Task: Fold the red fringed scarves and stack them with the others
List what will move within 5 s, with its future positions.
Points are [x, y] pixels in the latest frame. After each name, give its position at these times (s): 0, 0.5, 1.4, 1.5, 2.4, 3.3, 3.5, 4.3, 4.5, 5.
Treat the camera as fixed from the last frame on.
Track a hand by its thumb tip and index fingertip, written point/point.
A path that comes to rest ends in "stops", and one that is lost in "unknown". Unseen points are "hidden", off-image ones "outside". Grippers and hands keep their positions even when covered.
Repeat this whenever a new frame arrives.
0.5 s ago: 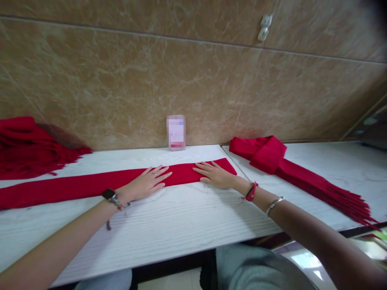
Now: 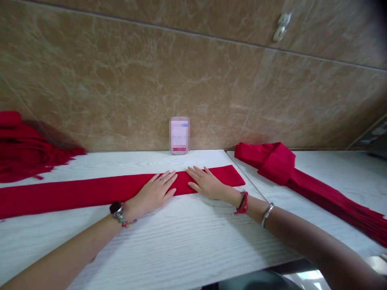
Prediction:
long red fringed scarf folded into a strip: [97, 191] [97, 191] [97, 191] [97, 191] [97, 191] [97, 191] [97, 191] [87, 200] [83, 203] [92, 201]
right hand: [190, 183]/[186, 170] [226, 176]/[221, 167] [194, 185]/[185, 174] [193, 186]/[184, 176] [81, 209]/[81, 196] [82, 209]/[83, 197] [81, 210]/[82, 197] [77, 213]/[73, 203] [78, 215]/[75, 204] [80, 215]/[77, 204]

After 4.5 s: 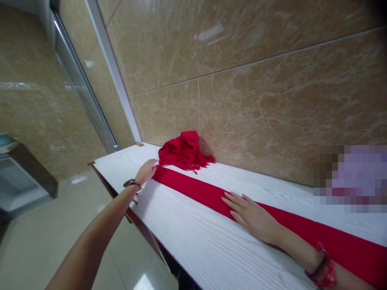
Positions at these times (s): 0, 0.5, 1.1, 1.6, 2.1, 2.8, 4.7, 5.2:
left hand: [156, 169]/[161, 164] [151, 171]/[158, 167] [150, 170]/[149, 165] [150, 169]/[154, 164] [153, 177]/[157, 175] [142, 171]/[152, 168] unknown

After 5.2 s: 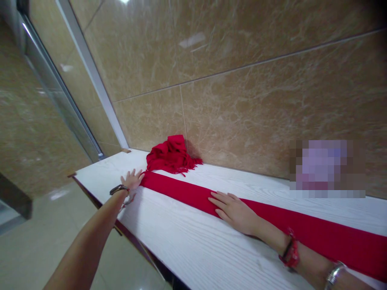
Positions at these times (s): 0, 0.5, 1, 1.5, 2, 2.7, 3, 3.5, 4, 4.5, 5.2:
long red fringed scarf folded into a strip: [221, 204] [229, 204] stops
left hand: [145, 173]/[144, 169] [181, 190]/[185, 183] [180, 183]/[180, 179] [292, 234]/[288, 211] [288, 227]/[295, 222] [306, 236]/[306, 218] [310, 232]/[312, 216] [320, 240]/[321, 224] [320, 246]/[326, 229] [321, 247]/[326, 229] [164, 193]/[168, 183]
right hand: [215, 210]/[208, 200] [228, 215]/[218, 202] outside [337, 255]/[311, 221] [366, 254]/[324, 230] [356, 262]/[320, 228] outside outside outside outside [275, 227]/[263, 204]

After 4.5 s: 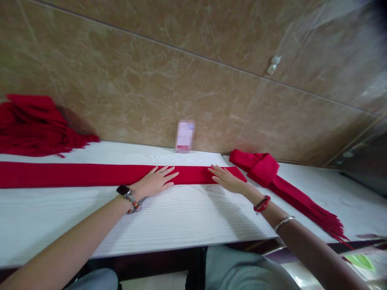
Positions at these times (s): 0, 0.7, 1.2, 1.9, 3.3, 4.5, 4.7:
left hand: [174, 183]/[179, 173] [2, 193]/[15, 177] outside outside [116, 163]/[120, 156] [157, 188]/[168, 182] [158, 190]/[169, 184]
right hand: [212, 178]/[207, 170] [152, 182]/[149, 170] [75, 190]/[57, 188] [72, 192]/[46, 195] [229, 186]/[220, 177] [230, 160]/[229, 158] [232, 161]/[230, 158]

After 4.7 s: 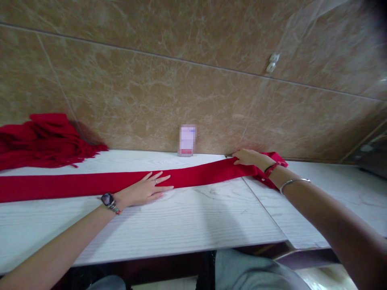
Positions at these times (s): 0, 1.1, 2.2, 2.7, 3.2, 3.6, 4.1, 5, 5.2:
long red fringed scarf folded into a strip: [124, 183] [118, 177] [119, 177] [118, 177] [123, 180] [128, 184] stops
left hand: [163, 195]/[173, 188] [169, 171]/[173, 168] [163, 175]/[163, 166] [162, 175]/[162, 166] [129, 189]/[136, 178] [160, 185]/[165, 175] [160, 188]/[166, 178] [187, 197]/[196, 192] [194, 196]/[201, 192]
right hand: [235, 163]/[233, 159] [172, 181]/[176, 195] [198, 165]/[196, 161] [172, 194]/[169, 193] unknown

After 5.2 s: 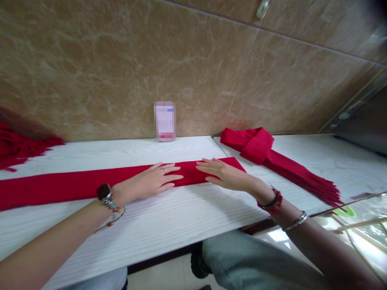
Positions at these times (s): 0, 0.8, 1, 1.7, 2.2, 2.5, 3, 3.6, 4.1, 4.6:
long red fringed scarf folded into a strip: [85, 184] [85, 184] [85, 184] [104, 183] [103, 184] [103, 184] [98, 184] stops
right hand: [207, 180]/[194, 171] [218, 163]/[212, 151] [215, 172]/[210, 162] [236, 176]/[234, 177] [237, 174]/[233, 178] [240, 173]/[237, 177] [227, 167]/[223, 159] [221, 166]/[219, 153] [223, 166]/[220, 156] [209, 169]/[205, 160]

